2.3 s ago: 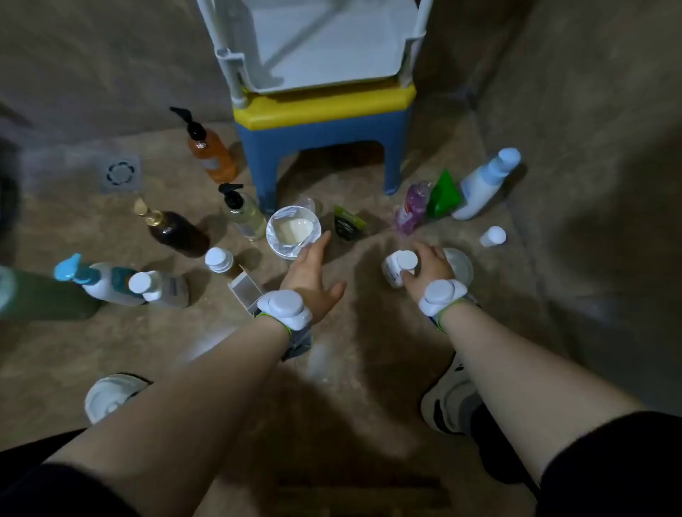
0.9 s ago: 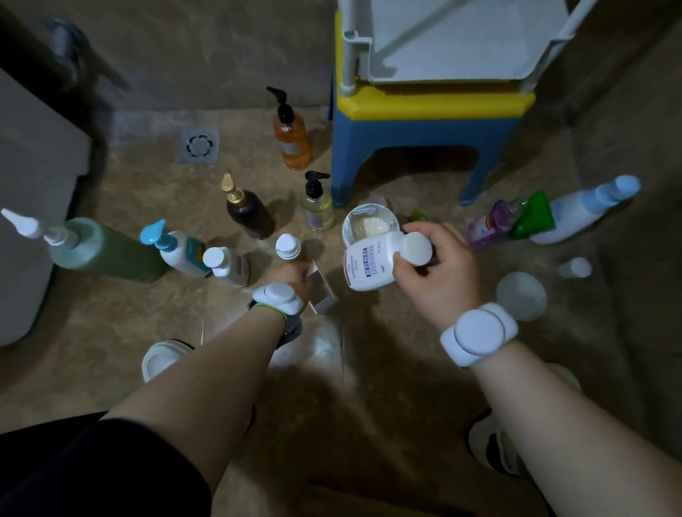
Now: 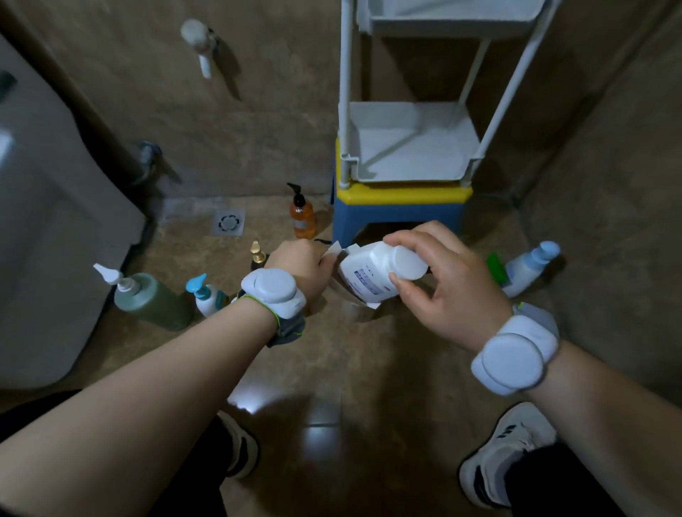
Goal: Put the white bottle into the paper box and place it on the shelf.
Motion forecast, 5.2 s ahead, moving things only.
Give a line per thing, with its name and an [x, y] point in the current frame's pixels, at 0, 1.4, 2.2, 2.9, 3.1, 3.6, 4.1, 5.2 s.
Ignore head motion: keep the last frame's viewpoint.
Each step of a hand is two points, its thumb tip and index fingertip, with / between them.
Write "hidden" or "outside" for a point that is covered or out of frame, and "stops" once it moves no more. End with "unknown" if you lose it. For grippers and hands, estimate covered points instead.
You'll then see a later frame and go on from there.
white bottle with printed label: [378, 271] [424, 251] [410, 259] [411, 252] [410, 252] [397, 232] hidden hidden
white paper box: [343, 279] [386, 268] [390, 268] [397, 264] [396, 265] [393, 252] [388, 268] [382, 266]
left hand: [334, 246]/[315, 269] [397, 295]/[382, 234] [400, 300]/[383, 233] [415, 301]/[399, 219] [416, 302]/[394, 218] [407, 291]/[377, 194] [411, 301]/[392, 207] [401, 257]/[390, 190]
right hand: [394, 272]/[388, 238] [413, 270]/[423, 232] [413, 248]/[403, 240] [411, 261]/[408, 194] [411, 260]/[413, 222] [410, 245]/[413, 181] [408, 250]/[387, 230] [403, 249]/[392, 222]

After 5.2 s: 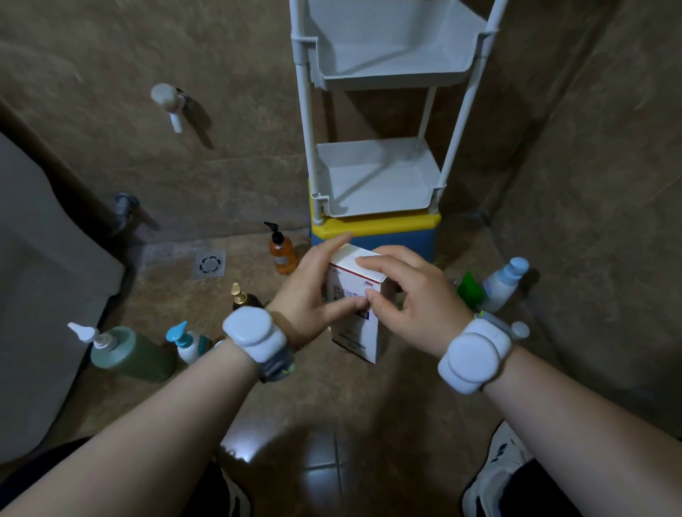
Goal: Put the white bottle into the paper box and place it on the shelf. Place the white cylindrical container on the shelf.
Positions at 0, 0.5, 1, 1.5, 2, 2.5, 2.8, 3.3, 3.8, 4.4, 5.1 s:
white paper box: [356, 302] [326, 169] [316, 100] [306, 110] [324, 142] stops
large round white lid: [479, 362] [479, 362] [479, 362] [479, 362] [479, 362] [479, 362] [479, 362] [479, 362] [476, 351] [408, 328] [359, 318]
left hand: [369, 295]/[354, 232] [329, 210]/[320, 182] [307, 174]/[301, 147] [314, 186]/[311, 160] [306, 209]/[300, 185] [313, 299]/[309, 286] [339, 339]/[327, 312] [365, 339]/[334, 320] [371, 335]/[343, 312] [345, 351]/[336, 341] [345, 312]/[348, 314]
right hand: [370, 288]/[358, 261] [366, 213]/[362, 189] [344, 148]/[339, 126] [323, 145]/[331, 131] [330, 157]/[345, 127] [374, 282]/[379, 268] [382, 335]/[384, 314] [429, 353]/[446, 336] [454, 355]/[487, 339] [396, 336]/[421, 302] [349, 336]/[360, 284]

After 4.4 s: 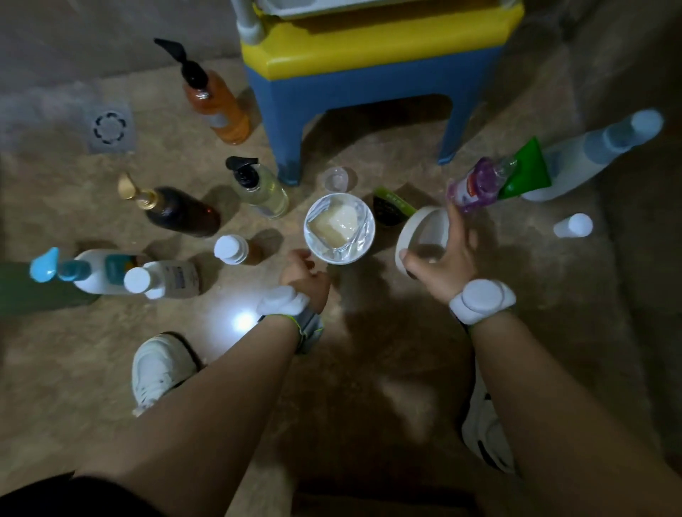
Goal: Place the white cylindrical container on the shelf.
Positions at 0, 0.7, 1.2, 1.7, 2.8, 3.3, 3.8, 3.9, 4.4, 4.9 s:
white cylindrical container: [339, 228] [339, 228] [339, 228] [318, 226] hidden hidden hidden hidden [169, 259] hidden
large round white lid: [423, 241] [334, 247] [315, 225] [313, 224] hidden hidden hidden hidden hidden hidden
left hand: [327, 271]/[313, 254] [320, 227]/[326, 229] [270, 223]/[271, 215] [285, 248]/[284, 238] [54, 153]/[173, 207] [104, 163]/[191, 225] [86, 143]/[185, 202] [77, 141]/[178, 197] [75, 142]/[170, 202] [75, 135]/[174, 195]
right hand: [403, 256]/[449, 198] [327, 279]/[347, 176] [319, 259]/[321, 179] [318, 263]/[323, 181] unknown

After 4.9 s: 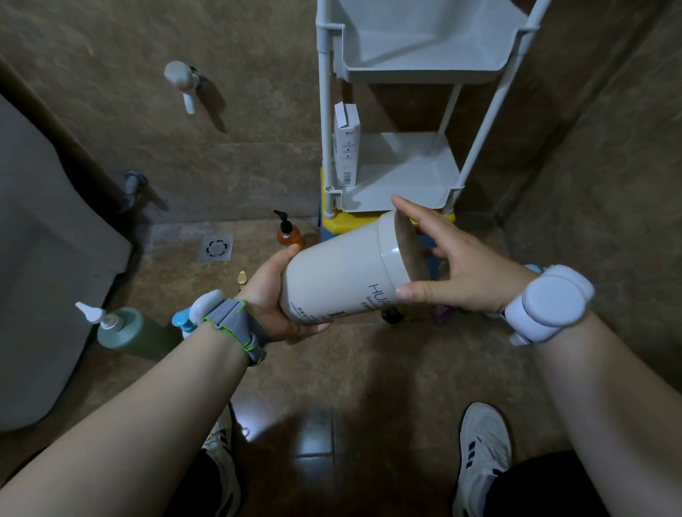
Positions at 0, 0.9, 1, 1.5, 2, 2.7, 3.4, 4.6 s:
white cylindrical container: [343, 271] [345, 273] [345, 272] [350, 270] [361, 255] [400, 216] [390, 156] [373, 158]
large round white lid: [405, 257] [407, 260] [408, 258] [410, 251] [412, 218] [415, 157] [392, 112] [380, 111]
left hand: [302, 248]/[321, 267] [304, 250]/[323, 268] [304, 249]/[322, 268] [308, 250]/[328, 266] [314, 247]/[350, 259] [337, 211]/[343, 216] [339, 163]/[323, 154] [334, 195]/[317, 178]
right hand: [394, 289]/[392, 195] [398, 259]/[402, 195] [395, 280]/[400, 191] [390, 273]/[397, 188] [417, 255]/[444, 164] [385, 237]/[422, 182] [377, 165]/[406, 136] [380, 181]/[398, 148]

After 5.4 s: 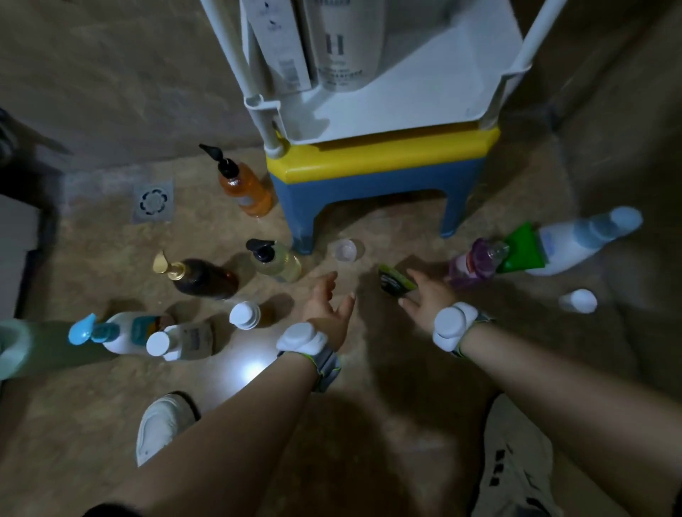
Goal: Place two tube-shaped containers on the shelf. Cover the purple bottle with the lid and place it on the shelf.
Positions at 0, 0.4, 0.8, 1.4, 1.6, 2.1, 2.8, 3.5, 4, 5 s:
black and olive tube: [395, 280] [392, 283] [425, 287] [434, 266] [432, 261] [431, 230] [395, 13] [399, 36] [404, 7] [395, 31]
bright green tube: [521, 248] [521, 248] [521, 248] [521, 248] [518, 249] [622, 211] outside [451, 4] outside [438, 10]
left hand: [353, 290]/[334, 270] [368, 291]/[357, 264] [413, 292]/[419, 276] [430, 271]/[432, 256] [429, 266]/[429, 252] [431, 235]/[430, 223] [387, 6]/[389, 47] [408, 54]/[407, 65] [422, 21]/[412, 60] [545, 224]/[548, 174]
right hand: [400, 297]/[410, 265] [404, 280]/[404, 275] [442, 292]/[436, 289] [508, 258]/[532, 250] [521, 255]/[524, 262] [627, 217]/[633, 232] outside [446, 37]/[457, 44] [440, 29]/[463, 20] [607, 208]/[593, 185]

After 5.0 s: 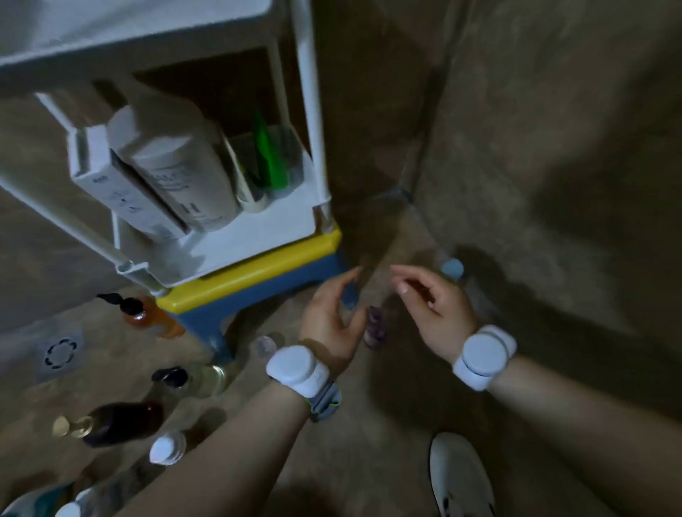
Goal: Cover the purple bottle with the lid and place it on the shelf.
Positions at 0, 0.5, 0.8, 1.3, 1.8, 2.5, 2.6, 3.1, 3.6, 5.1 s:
purple bottle: [374, 326] [374, 326] [374, 326] [374, 326] [374, 324] [369, 333] [364, 330] [320, 360] [234, 367] [158, 418]
small white cap: [466, 332] [466, 332] [462, 332] [447, 346] [406, 310] [378, 316] [376, 319] [336, 350] [235, 362] [130, 438]
left hand: [369, 303]/[360, 268] [428, 355]/[422, 321] [424, 348]/[418, 318] [409, 357]/[412, 335] [382, 339]/[361, 302] [385, 340]/[368, 307] [383, 341]/[365, 308] [338, 381]/[314, 337] [252, 401]/[216, 343] [172, 476]/[127, 380]
right hand: [399, 284]/[388, 269] [457, 332]/[468, 324] [464, 342]/[465, 320] [450, 338]/[447, 337] [404, 315]/[404, 294] [375, 324]/[371, 304] [374, 325]/[370, 306] [322, 354]/[356, 347] [249, 385]/[217, 305] [163, 437]/[124, 382]

